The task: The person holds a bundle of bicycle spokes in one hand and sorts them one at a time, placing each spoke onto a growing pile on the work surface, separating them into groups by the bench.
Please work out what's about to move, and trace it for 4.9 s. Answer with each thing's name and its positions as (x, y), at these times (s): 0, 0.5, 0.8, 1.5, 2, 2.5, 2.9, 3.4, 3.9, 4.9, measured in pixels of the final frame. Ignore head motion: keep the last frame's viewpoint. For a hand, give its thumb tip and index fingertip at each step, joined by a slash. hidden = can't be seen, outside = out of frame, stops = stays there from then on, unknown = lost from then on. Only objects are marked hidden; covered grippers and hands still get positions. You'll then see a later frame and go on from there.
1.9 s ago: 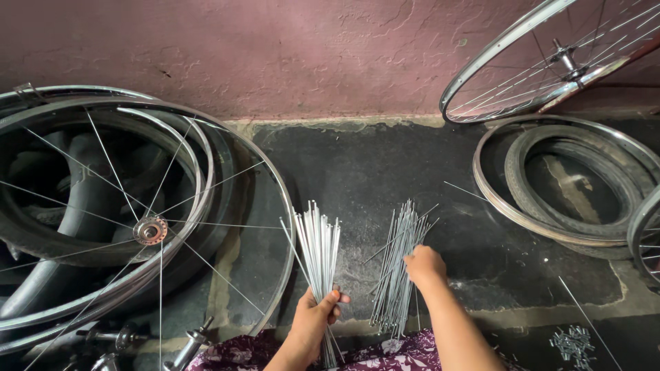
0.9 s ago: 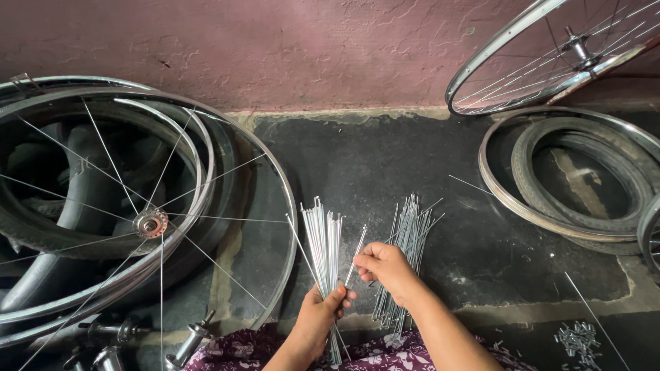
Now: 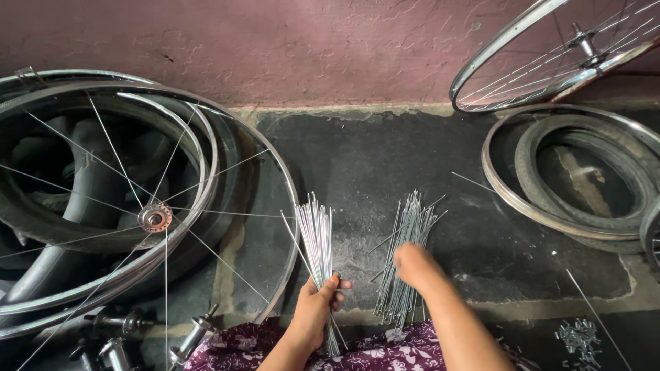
bundle of bicycle spokes: (321, 268) (339, 275) (336, 274) (322, 270) (334, 274) (325, 271) (330, 272) (333, 273) (327, 273) (328, 275)
steel bicycle spoke: hidden (359, 251) (362, 250) (396, 261) hidden hidden hidden hidden hidden hidden
steel bicycle spoke: hidden hidden hidden hidden (358, 255) (448, 208) hidden hidden hidden hidden
left hand: (334, 278)/(338, 277) (353, 292)/(354, 286) (349, 287)/(352, 285) (336, 281)/(339, 279) (345, 287)/(349, 285) (338, 284)/(341, 283) (342, 285)/(344, 285) stops
right hand: (402, 266)/(395, 262) (353, 259)/(353, 262) (357, 256)/(358, 262) (395, 237)/(394, 241) (360, 250)/(356, 246) (454, 209)/(447, 204) (395, 279)/(388, 272) (377, 237)/(374, 243) (407, 233)/(416, 223) (354, 255)/(355, 259)

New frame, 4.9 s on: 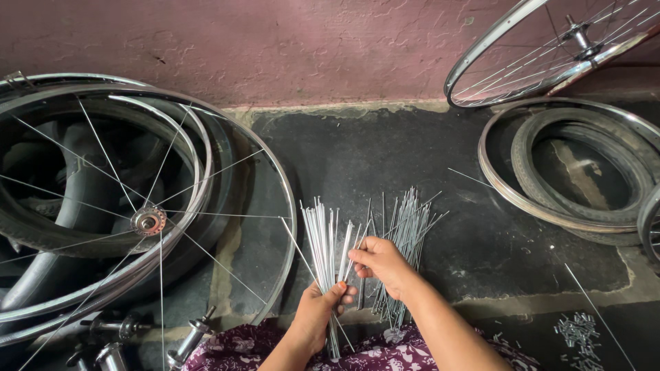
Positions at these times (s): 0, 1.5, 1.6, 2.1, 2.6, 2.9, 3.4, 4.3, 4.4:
bundle of bicycle spokes: (326, 273) (318, 271) (321, 270) (328, 272) (331, 273) (331, 274) (324, 273) (311, 271) (310, 272)
steel bicycle spoke: (357, 250) (431, 220) (420, 215) hidden hidden hidden hidden hidden hidden
steel bicycle spoke: hidden hidden hidden hidden (354, 256) (353, 256) (354, 259) (408, 211) hidden
left hand: (342, 285)/(345, 281) (331, 279)/(335, 277) (332, 280)/(337, 276) (339, 283)/(343, 277) (342, 286)/(346, 278) (341, 285)/(344, 278) (338, 284)/(340, 274) (328, 279)/(328, 271) (329, 279)/(329, 272)
right hand: (352, 253)/(353, 257) (431, 211)/(425, 210) (421, 214)/(416, 210) (384, 270)/(379, 263) (353, 256)/(355, 261) (352, 256)/(354, 260) (355, 253)/(357, 257) (420, 211)/(417, 206) (408, 220)/(406, 218)

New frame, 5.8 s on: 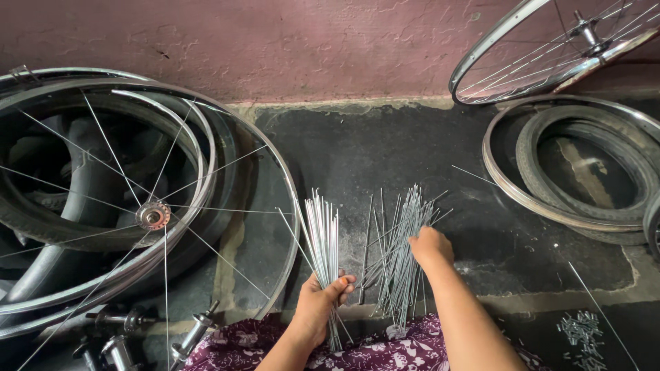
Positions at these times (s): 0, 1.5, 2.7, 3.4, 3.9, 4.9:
bundle of bicycle spokes: (326, 266) (334, 271) (346, 275) (326, 270) (331, 268) (337, 270)
steel bicycle spoke: hidden (359, 250) (429, 234) hidden hidden hidden
left hand: (342, 280)/(342, 273) (348, 283)/(352, 281) (355, 296)/(358, 289) (345, 280)/(346, 274) (347, 282)/(349, 271) (339, 286)/(350, 271)
right hand: (407, 235)/(417, 237) (370, 228)/(367, 231) (481, 185)/(486, 189) (369, 282)/(369, 277) (354, 251)/(351, 257) (402, 243)/(399, 235)

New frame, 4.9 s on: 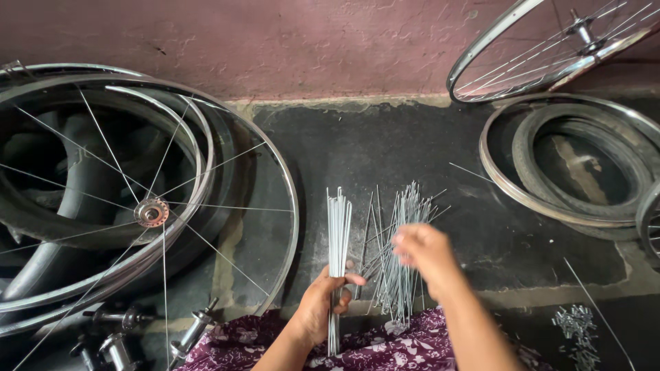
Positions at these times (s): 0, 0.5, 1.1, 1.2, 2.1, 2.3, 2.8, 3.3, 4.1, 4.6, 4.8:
bundle of bicycle spokes: (337, 265) (351, 266) (339, 267) (338, 267) (295, 255) (320, 260) (329, 261) (324, 261) (337, 264) stops
steel bicycle spoke: hidden hidden hidden hidden hidden (344, 236) (380, 236) hidden hidden hidden hidden
left hand: (339, 280)/(350, 265) (356, 287)/(365, 279) (352, 279)/(355, 277) (351, 279)/(354, 276) (314, 263)/(314, 259) (333, 271)/(335, 267) (338, 275)/(341, 272) (330, 268)/(337, 266) (345, 277)/(352, 275) stops
right hand: (401, 238)/(398, 231) (364, 266)/(365, 270) (363, 261)/(365, 265) (364, 261)/(365, 265) (392, 252)/(391, 258) (406, 238)/(417, 231) (382, 237)/(375, 237) (399, 263)/(391, 260) (360, 257)/(359, 262) stops

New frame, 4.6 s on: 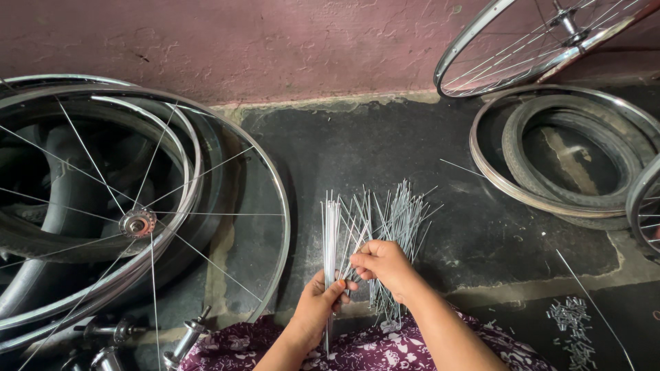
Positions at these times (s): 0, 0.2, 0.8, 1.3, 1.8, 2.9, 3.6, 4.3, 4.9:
bundle of bicycle spokes: (330, 268) (327, 267) (320, 266) (314, 264) (312, 264) (334, 264) (325, 266) (311, 265) (312, 267)
steel bicycle spoke: hidden hidden (340, 248) (377, 241) hidden hidden hidden hidden hidden
steel bicycle spoke: hidden hidden hidden hidden hidden hidden (357, 257) (415, 189) hidden
left hand: (342, 281)/(347, 278) (337, 279)/(344, 275) (332, 274)/(336, 273) (325, 274)/(329, 271) (321, 270)/(327, 269) (340, 280)/(347, 278) (334, 277)/(339, 276) (320, 271)/(325, 270) (322, 272)/(327, 270)
right hand: (354, 256)/(354, 262) (354, 255)/(353, 260) (392, 237)/(394, 235) (404, 215)/(400, 214) (391, 277)/(383, 277) (345, 262)/(343, 264) (358, 247)/(357, 255) (390, 236)/(385, 231) (424, 214)/(423, 201)

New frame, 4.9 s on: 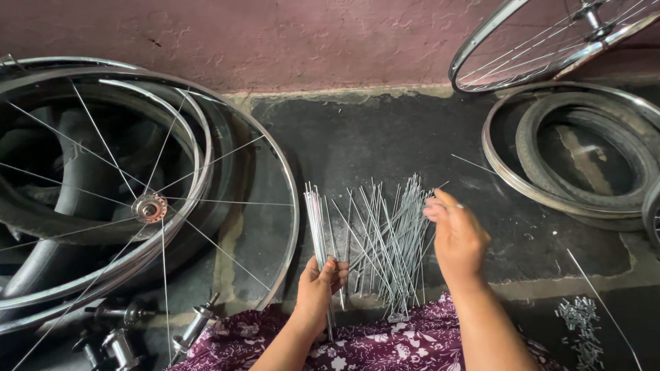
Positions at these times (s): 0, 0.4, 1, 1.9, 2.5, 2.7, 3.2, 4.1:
bundle of bicycle spokes: (321, 257) (313, 256) (347, 259) (342, 261) (338, 258) (338, 258) (337, 258) (325, 257)
steel bicycle spoke: hidden hidden hidden hidden (363, 237) (364, 237) (364, 240) (418, 233)
left hand: (330, 262)/(335, 260) (325, 262)/(330, 261) (353, 277)/(360, 270) (350, 272)/(355, 265) (349, 272)/(353, 262) (348, 270)/(352, 262) (353, 276)/(354, 262) (332, 262)/(339, 255)
right hand: (438, 206)/(437, 194) (409, 222)/(411, 219) (358, 249)/(357, 251) (358, 248)/(359, 255) (358, 245)/(356, 254) (361, 243)/(354, 251) (353, 255)/(349, 255) (404, 231)/(408, 232)

